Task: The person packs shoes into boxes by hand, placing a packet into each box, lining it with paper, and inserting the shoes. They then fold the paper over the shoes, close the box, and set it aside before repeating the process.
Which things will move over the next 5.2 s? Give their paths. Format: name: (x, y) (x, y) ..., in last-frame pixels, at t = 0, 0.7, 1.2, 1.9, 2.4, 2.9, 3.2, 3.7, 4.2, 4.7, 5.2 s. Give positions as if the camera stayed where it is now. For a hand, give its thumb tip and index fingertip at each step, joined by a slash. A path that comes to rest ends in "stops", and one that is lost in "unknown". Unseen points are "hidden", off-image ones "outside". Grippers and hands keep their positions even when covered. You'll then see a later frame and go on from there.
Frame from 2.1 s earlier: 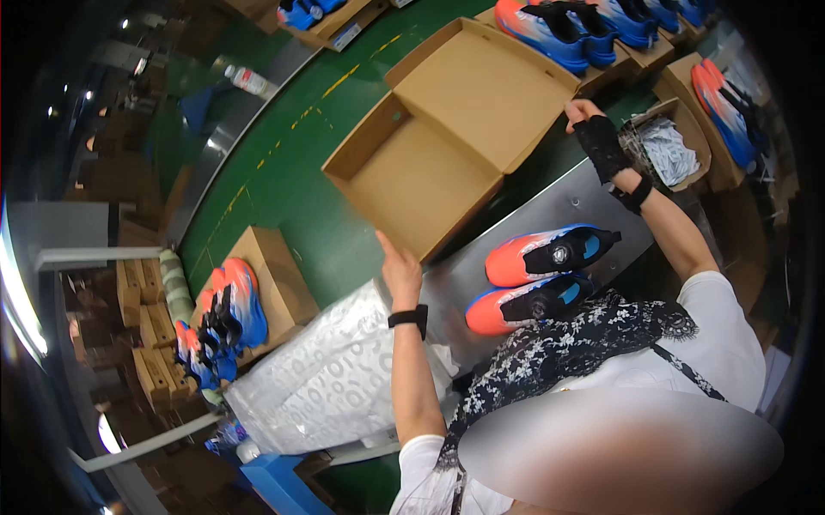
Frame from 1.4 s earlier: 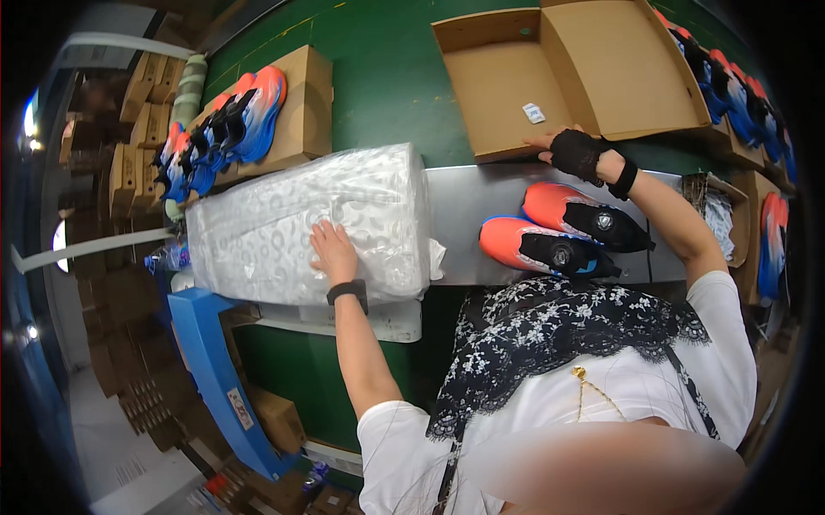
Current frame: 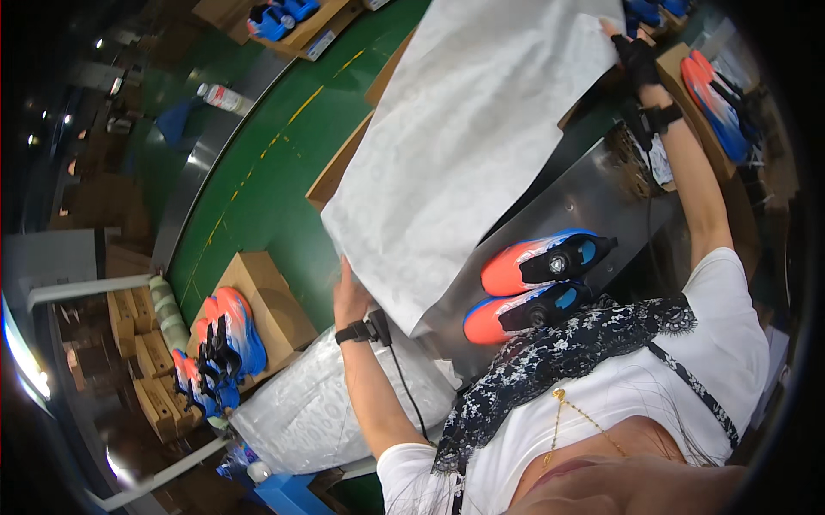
brown cardboard shoe box: (338, 174) (338, 174) (338, 174) (338, 174) (338, 174) (415, 176) (388, 173) (383, 218) (415, 234) (524, 256) (336, 446)
coral and blue sneaker: (526, 313) (507, 318) (402, 209) hidden hidden hidden hidden hidden hidden hidden hidden
coral and blue sneaker: (544, 263) (544, 263) (544, 263) (540, 272) (451, 261) (390, 203) (386, 188) hidden hidden hidden hidden
coral and blue sneaker: (507, 49) (507, 49) (507, 49) (507, 49) (507, 49) (507, 49) (507, 49) (507, 49) (507, 49) (507, 49) (471, 72)
coral and blue sneaker: (547, 42) (547, 42) (547, 42) (547, 42) (547, 42) (547, 42) (547, 42) (547, 42) (547, 42) (547, 42) (509, 42)
white patterned tissue sheet: (464, 148) (433, 143) (452, 134) (427, 145) (412, 150) (412, 150) (412, 150) hidden hidden hidden hidden
left hand: (354, 249)/(359, 255) (319, 253)/(319, 254) (329, 203)/(338, 193) (432, 234)/(404, 214) (451, 286)/(418, 259) (393, 198)/(405, 206) (333, 252)/(349, 243) (359, 271)/(371, 265) (384, 299)/(376, 273) (473, 334)/(417, 292) (351, 439)/(338, 416)
right hand: (619, 44)/(635, 29) (536, 304)/(540, 302) (424, 237)/(417, 227) (559, 291)/(512, 262) (477, 256)/(433, 254) (499, 246)/(486, 228) (462, 203)/(459, 175) (474, 221)/(445, 212) (515, 268)/(486, 232) (434, 206)/(409, 159) (496, 106)/(496, 85)

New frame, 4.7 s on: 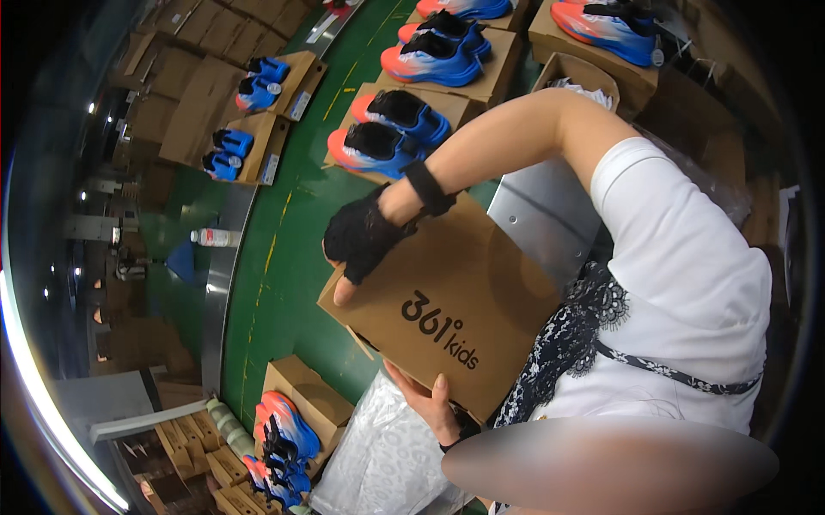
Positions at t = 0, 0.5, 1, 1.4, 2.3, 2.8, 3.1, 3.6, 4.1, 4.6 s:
brown cardboard shoe box: (445, 303) (376, 495) outside hidden hidden hidden hidden hidden hidden hidden
brown cardboard shoe box: (432, 122) (432, 122) (432, 122) (432, 122) (383, 215) (396, 224) stops
coral and blue sneaker: (376, 151) (368, 157) (366, 245) (478, 342) (502, 337) stops
coral and blue sneaker: (402, 116) (382, 114) (415, 201) (441, 307) (472, 309) stops
white patterned tissue sheet: hidden hidden hidden hidden hidden hidden (398, 450) (382, 451) (312, 459) (344, 280)
small white packet: hidden hidden hidden hidden hidden hidden (559, 84) (379, 201) (385, 302) hidden
left hand: (443, 376)/(394, 356) (395, 487)/(385, 473) (378, 467)/(380, 457) (420, 314)/(416, 308) (417, 314)/(415, 331) (364, 369)/(362, 363) (380, 447)/(377, 447) (394, 443)/(400, 445) (284, 486)/(286, 472) (362, 281)/(319, 274)
right hand: (352, 297)/(334, 264) (405, 171)/(400, 150) (377, 220)/(385, 189) (480, 333)/(467, 314) (454, 108)/(441, 101) (563, 144)/(562, 138) (552, 89)/(556, 86) (364, 197)/(383, 182) (386, 304)/(358, 284) (409, 58)/(405, 71)

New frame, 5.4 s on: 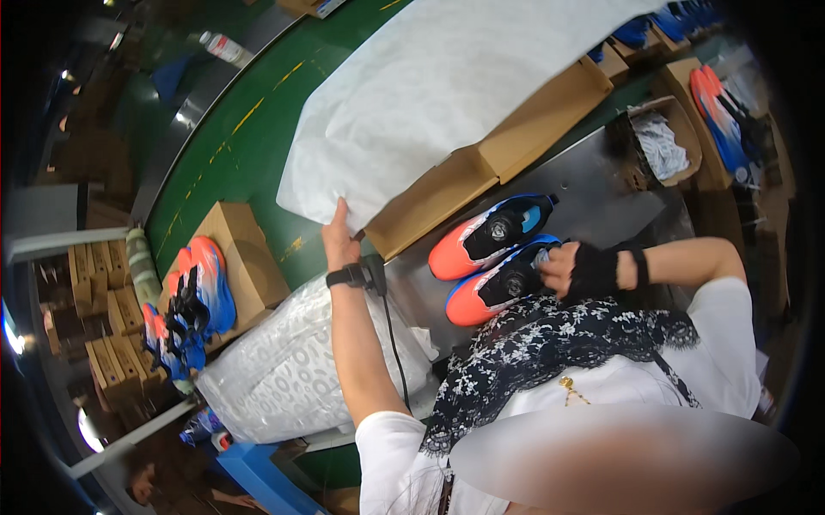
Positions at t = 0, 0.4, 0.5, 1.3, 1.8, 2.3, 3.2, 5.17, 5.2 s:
brown cardboard shoe box: (483, 161) (483, 161) (483, 161) (483, 161) (483, 161) (449, 74) (423, 131) (388, 493) (406, 511)
brown cardboard shoe box: (612, 62) (612, 62) (612, 62) (612, 62) (612, 62) (612, 62) (612, 62) (501, 103) (495, 111)
coral and blue sneaker: (503, 283) (414, 233) (393, 156) hidden hidden hidden hidden hidden hidden
coral and blue sneaker: (490, 237) (490, 237) (490, 237) (490, 237) (394, 231) hidden hidden hidden hidden
coral and blue sneaker: (540, 28) (540, 28) (540, 28) (540, 28) (540, 28) (540, 28) (540, 28) (462, 73) (455, 85)
coral and blue sneaker: (566, 23) (566, 23) (566, 23) (566, 23) (566, 23) (566, 23) (566, 23) (503, 60) (495, 68)
white patterned tissue sheet: (432, 97) (424, 118) (434, 99) (426, 108) (416, 106) (416, 106) hidden hidden hidden
left hand: (339, 203)/(342, 202) (336, 250)/(340, 249) (333, 252)/(331, 248) (447, 189)/(426, 177) (381, 247)/(386, 230) (377, 177)/(381, 168) (364, 211)/(370, 210) (337, 456)/(334, 433) (332, 442)/(329, 422)
right hand: (550, 279)/(551, 265) (486, 232)/(491, 222) (443, 172)/(451, 168) (572, 176)/(574, 170) (517, 223)/(505, 218) (501, 162)/(502, 135) (498, 180)/(473, 161) (517, 129)/(527, 151) (512, 141)/(523, 163)

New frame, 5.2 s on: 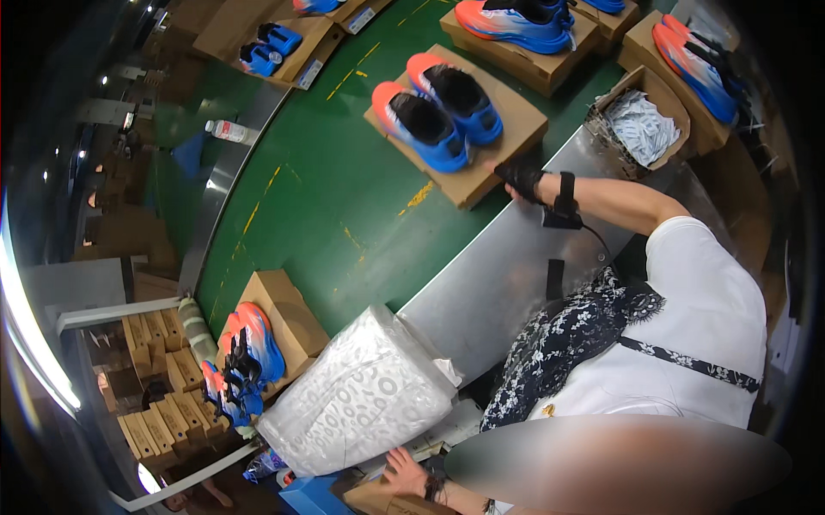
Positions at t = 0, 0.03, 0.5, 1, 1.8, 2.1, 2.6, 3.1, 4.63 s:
brown cardboard shoe box: (464, 142) (460, 152) (418, 207) (418, 207) (378, 189) (381, 189) (386, 174) (412, 173) (432, 187)
coral and blue sneaker: (419, 126) (414, 141) (366, 208) (362, 202) (451, 313) (512, 311) (516, 306) stops
coral and blue sneaker: (455, 98) (448, 110) (390, 173) (382, 161) (410, 252) (479, 271) (490, 269) stops
white patterned tissue sheet: hidden hidden hidden hidden hidden hidden hidden (344, 405) (314, 275)
left hand: (381, 478)/(379, 459) (373, 466)/(372, 449) (368, 219)/(350, 203) (327, 175)/(323, 172) (363, 249)/(369, 251) (340, 211)/(346, 217) (369, 203)/(365, 200) (376, 270)/(369, 265) (242, 297)/(257, 278)
right hand: (486, 162)/(503, 180) (483, 176)/(500, 193) (412, 169)/(394, 150) (353, 132)/(350, 124) (493, 258)/(456, 255) (522, 277)/(506, 276) (456, 221)/(439, 175) (497, 169)/(513, 178) (356, 291)/(326, 256)

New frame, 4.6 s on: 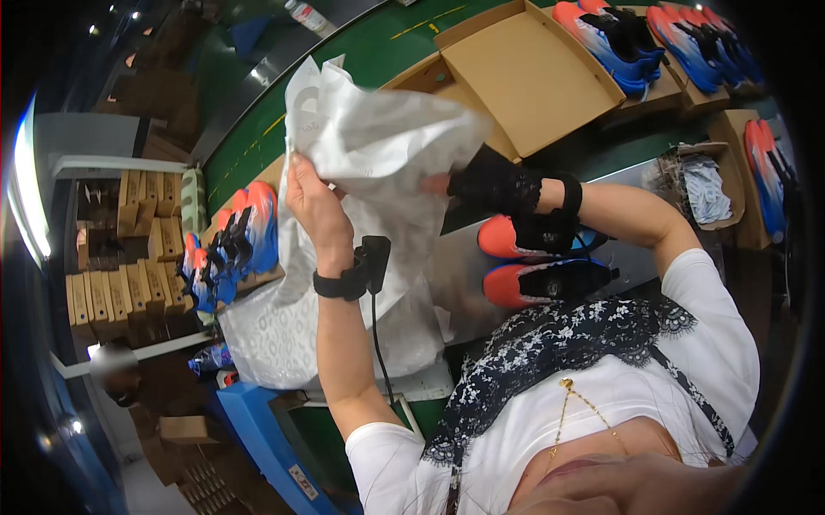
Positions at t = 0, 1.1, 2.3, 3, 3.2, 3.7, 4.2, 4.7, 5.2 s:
brown cardboard shoe box: (483, 90) (483, 90) (483, 90) (483, 90) (483, 90) (483, 90) (483, 90) (469, 99) (464, 103)
coral and blue sneaker: (548, 282) (548, 282) (548, 282) (424, 136) (418, 162) hidden hidden hidden hidden
coral and blue sneaker: (535, 237) (535, 237) (535, 237) (535, 237) (535, 237) (535, 237) (541, 222) (417, 122) hidden
white patterned tissue sheet: (374, 167) (252, 173) (454, 93) (466, 97) (462, 102) (488, 87) (481, 49) (481, 49) hidden
white patterned tissue sheet: hidden (372, 350) (378, 280) stops
left hand: (294, 156)/(316, 145) (121, 181)/(131, 172) (329, 183)/(346, 189) (360, 233)/(360, 241) (409, 215)/(404, 216) (464, 174)/(445, 142) (519, 261)/(503, 210) (408, 126)/(429, 135) (401, 171)/(415, 174)
right hand: (425, 193)/(407, 148) (466, 364)/(454, 354) (657, 147)/(664, 132) (463, 166)/(463, 154) (433, 171)/(441, 159) (597, 141)/(597, 122) (571, 205)/(560, 220) (514, 165)/(515, 151) (546, 177)/(524, 157)

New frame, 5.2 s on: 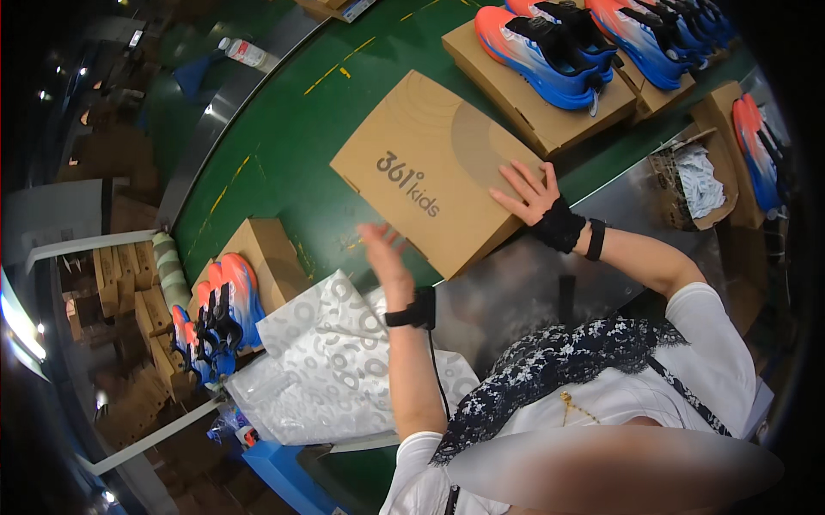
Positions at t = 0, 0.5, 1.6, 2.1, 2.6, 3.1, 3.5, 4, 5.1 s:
brown cardboard shoe box: (432, 174) (446, 178) (357, 481) (357, 481) (357, 481) hidden hidden hidden hidden
brown cardboard shoe box: (548, 106) (548, 106) (548, 106) (548, 106) (548, 106) (425, 183) (415, 149) (436, 148) (452, 157)
coral and blue sneaker: (534, 58) (534, 58) (534, 58) (430, 154) (432, 163) (452, 176) (529, 308) (546, 293) (546, 293)
coral and blue sneaker: (567, 32) (567, 32) (567, 32) (475, 118) (476, 125) (455, 109) (514, 260) (525, 266) (525, 266)
left hand: (372, 223)/(386, 218) (386, 220)/(401, 208) (344, 306)/(328, 289) (405, 99)/(398, 95) (374, 150)/(355, 136) (394, 195)/(387, 189) (317, 149)/(333, 147) (417, 151)/(431, 173) (368, 337)/(337, 342)
right hand: (522, 198)/(497, 185) (508, 209)/(485, 197) (503, 229)/(503, 235) (458, 75)/(449, 61) (463, 102)/(450, 64) (494, 170)/(464, 145) (566, 291)/(542, 286) (508, 221)/(489, 149) (671, 150)/(674, 142)

